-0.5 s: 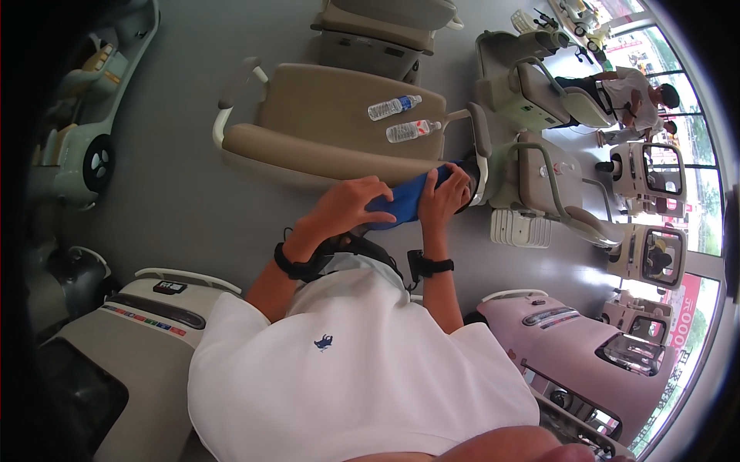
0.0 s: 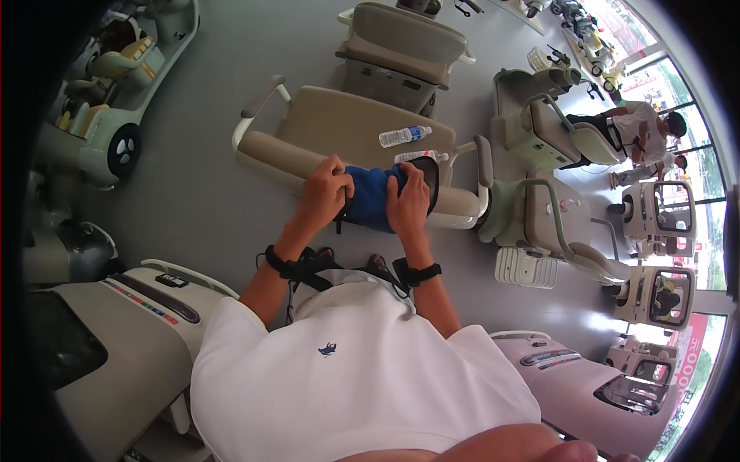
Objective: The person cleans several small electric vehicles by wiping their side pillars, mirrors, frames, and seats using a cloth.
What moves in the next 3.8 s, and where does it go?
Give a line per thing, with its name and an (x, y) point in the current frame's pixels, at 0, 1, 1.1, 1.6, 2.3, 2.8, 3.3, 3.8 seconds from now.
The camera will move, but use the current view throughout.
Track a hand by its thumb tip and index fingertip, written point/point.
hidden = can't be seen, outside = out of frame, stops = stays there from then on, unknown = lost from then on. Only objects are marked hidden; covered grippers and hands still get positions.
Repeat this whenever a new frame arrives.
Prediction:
blue and grey cleaning cloth: (372, 196) (453, 215) (437, 207) (419, 201) (325, 169) (367, 186) (406, 198) (292, 160)
left hand: (344, 185)/(345, 193) (431, 192)/(439, 195) (404, 186)/(413, 187) (404, 213)/(409, 190) (299, 181)/(302, 157) (352, 187)/(354, 155) (382, 223)/(403, 198) (270, 165)/(271, 140)
right hand: (393, 180)/(404, 166) (470, 219)/(470, 204) (450, 213)/(449, 195) (425, 220)/(434, 193) (321, 190)/(330, 168) (371, 217)/(375, 187) (397, 237)/(395, 192) (288, 196)/(294, 158)

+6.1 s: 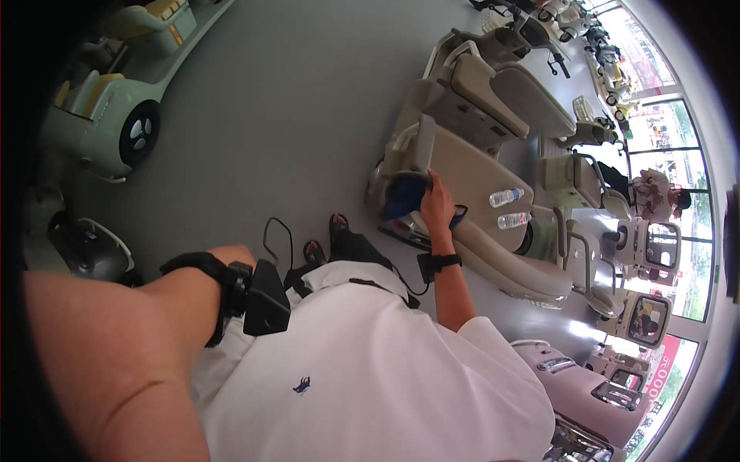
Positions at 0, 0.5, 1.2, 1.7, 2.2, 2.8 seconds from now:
blue and grey cleaning cloth: (407, 196) (396, 171) (399, 162) (403, 143) (407, 125) (412, 148)
right hand: (429, 186)/(432, 173) (413, 149)/(432, 138) (402, 144)/(428, 127) (403, 136)/(426, 124) (418, 128)/(437, 140) (405, 159)/(427, 171)

